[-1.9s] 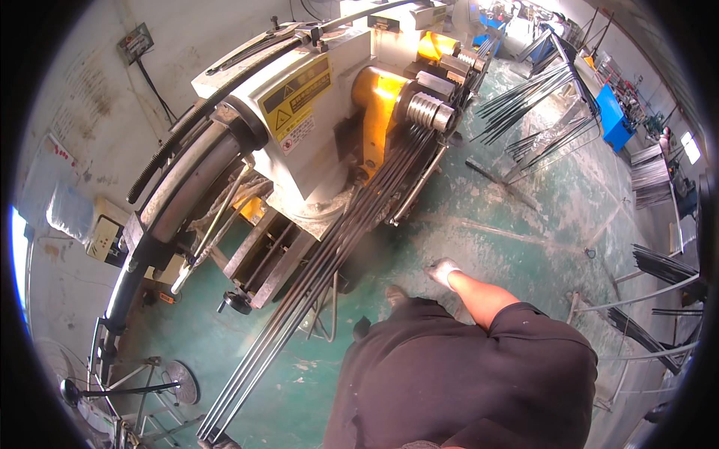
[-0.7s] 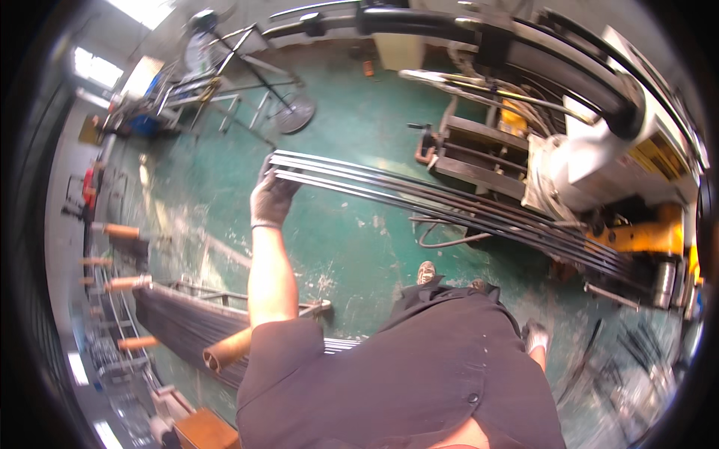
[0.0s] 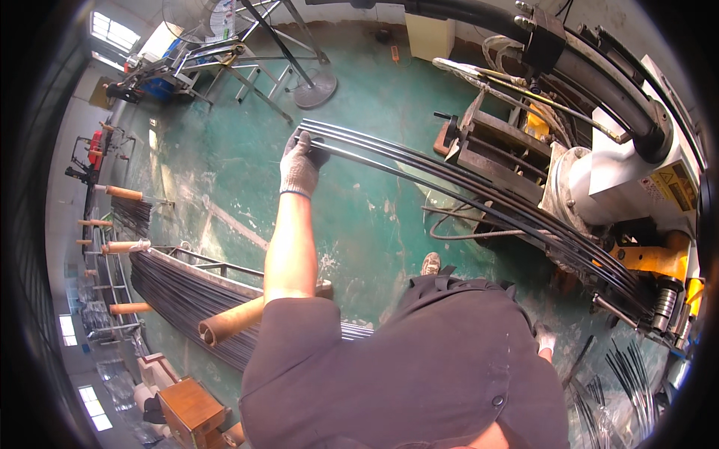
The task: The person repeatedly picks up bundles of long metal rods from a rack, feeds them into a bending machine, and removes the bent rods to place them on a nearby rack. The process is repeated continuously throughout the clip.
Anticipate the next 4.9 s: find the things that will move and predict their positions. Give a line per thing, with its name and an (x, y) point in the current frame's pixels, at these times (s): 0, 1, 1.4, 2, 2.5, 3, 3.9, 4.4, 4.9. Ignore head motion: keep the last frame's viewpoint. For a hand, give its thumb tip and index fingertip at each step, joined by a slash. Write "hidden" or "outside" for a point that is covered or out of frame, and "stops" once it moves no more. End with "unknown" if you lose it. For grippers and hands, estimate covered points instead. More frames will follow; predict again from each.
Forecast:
bundle of long dark metal rods: (539, 224) (532, 224) (540, 233) (654, 298) stops
left hand: (304, 133)/(306, 127) (302, 128)/(302, 120) (288, 129)/(296, 119) (340, 190)/(349, 187) (500, 286)/(496, 279) (530, 258)/(526, 254) (516, 285)/(514, 289) (490, 308)/(487, 307) (504, 239)/(502, 234)
right hand: (537, 321)/(534, 324) (537, 317)/(533, 324) (529, 327)/(524, 335) (537, 326)/(533, 328) (557, 357)/(553, 361) (555, 364)/(548, 368) (567, 362)/(562, 365) (588, 359)/(584, 360) (677, 349)/(679, 349)

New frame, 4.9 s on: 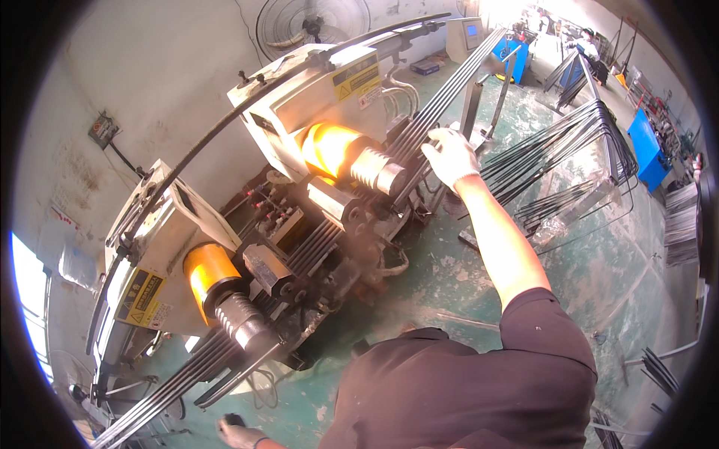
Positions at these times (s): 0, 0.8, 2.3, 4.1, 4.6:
bundle of long dark metal rods: (315, 247) (308, 251) (306, 250) (315, 264) (387, 272)
left hand: (222, 421)/(222, 418) (75, 377)/(75, 364) (51, 244)/(53, 237) (66, 300)/(69, 292) (114, 395)/(105, 370)
right hand: (424, 149)/(431, 135) (371, 30)/(377, 2) outside (345, 211)/(338, 204) (391, 225)/(388, 228)

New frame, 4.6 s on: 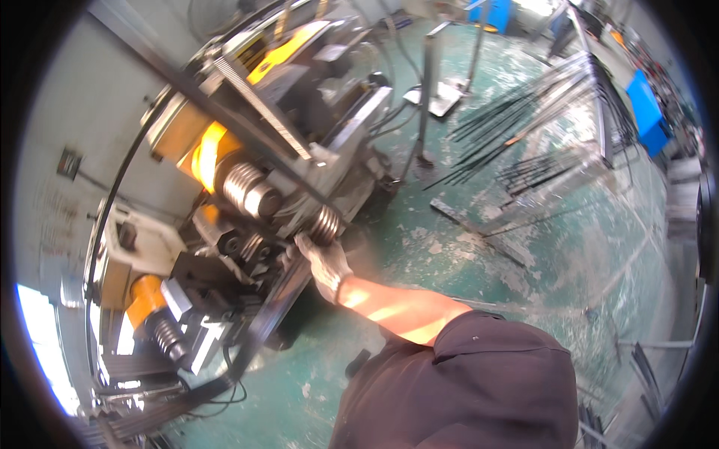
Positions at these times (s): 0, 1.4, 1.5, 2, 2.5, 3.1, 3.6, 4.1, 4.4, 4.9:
bundle of long dark metal rods: (281, 297) (602, 89) (599, 77) hidden hidden hidden hidden hidden hidden hidden
left hand: (98, 404)/(91, 388) (480, 295)/(470, 291) (481, 301)/(470, 299) (461, 383)/(452, 381) (428, 444)/(423, 443) outside outside outside outside outside
right hand: (301, 234)/(300, 237) (593, 88)/(592, 88) (591, 84)/(594, 82) (524, 232)/(524, 223) (424, 287)/(422, 283) outside/(326, 445) outside outside outside outside

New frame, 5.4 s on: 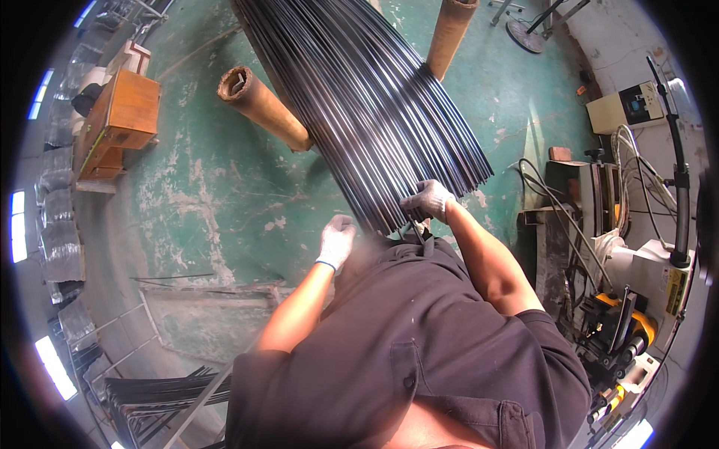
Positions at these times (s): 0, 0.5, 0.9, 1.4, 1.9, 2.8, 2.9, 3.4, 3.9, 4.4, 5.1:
bundle of long dark metal rods: hidden (358, 98) (383, 115) (419, 214) (526, 326) (608, 329) (610, 325) (614, 322) (604, 346) (604, 349) (599, 346)
left hand: (352, 227)/(348, 221) (359, 227)/(357, 220) (380, 188)/(381, 187) (398, 152)/(405, 158) (553, 208)/(555, 212) (643, 222)/(642, 220) (637, 213)/(636, 214) (635, 243)/(632, 248) (633, 213)/(632, 221) (635, 246)/(632, 251) (634, 228)/(633, 234)
right hand: (402, 205)/(416, 189) (409, 185)/(404, 194) (460, 239)/(465, 251) (481, 369)/(488, 371) (522, 393)/(520, 392) (578, 392)/(578, 384) (585, 389)/(585, 382) (599, 368)/(601, 365) (602, 377)/(601, 370) (604, 373)/(603, 365) (594, 352)/(594, 350)

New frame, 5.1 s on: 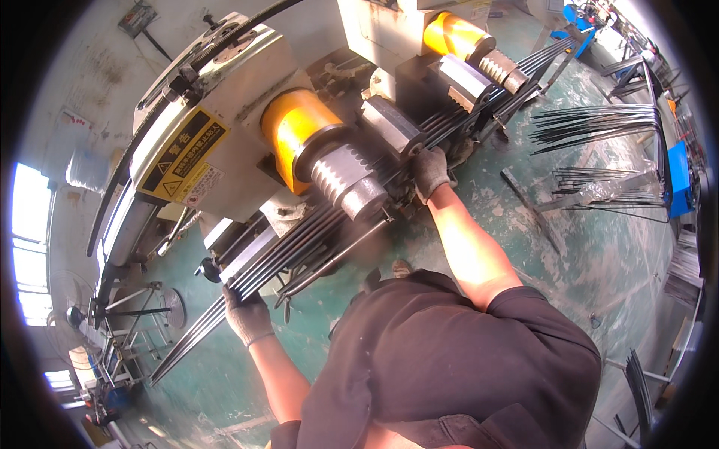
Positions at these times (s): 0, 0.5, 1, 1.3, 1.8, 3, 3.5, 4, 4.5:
bundle of long dark metal rods: (393, 171) (336, 217) (267, 270) (262, 282) (257, 282) (246, 296) (297, 258) (384, 218) (384, 218)
left hand: (223, 289)/(229, 279) (246, 286)/(256, 269) (183, 353)/(184, 344) (162, 378)/(165, 370) (152, 384)/(156, 377) (158, 377)/(158, 366) (156, 385)/(159, 372) (232, 347)/(241, 338) (328, 284)/(322, 274)
right hand: (404, 151)/(402, 148) (453, 107)/(443, 123) (456, 165)/(450, 169) (444, 250)/(439, 254) (433, 252)/(431, 258) (418, 259)/(417, 265) (382, 275)/(387, 282) (430, 290)/(434, 299) (457, 220)/(460, 227)

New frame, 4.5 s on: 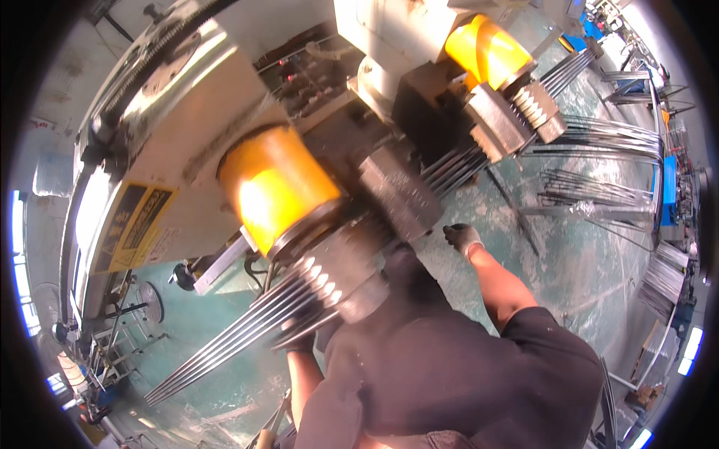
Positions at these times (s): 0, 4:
bundle of long dark metal rods: (388, 224) (397, 156)

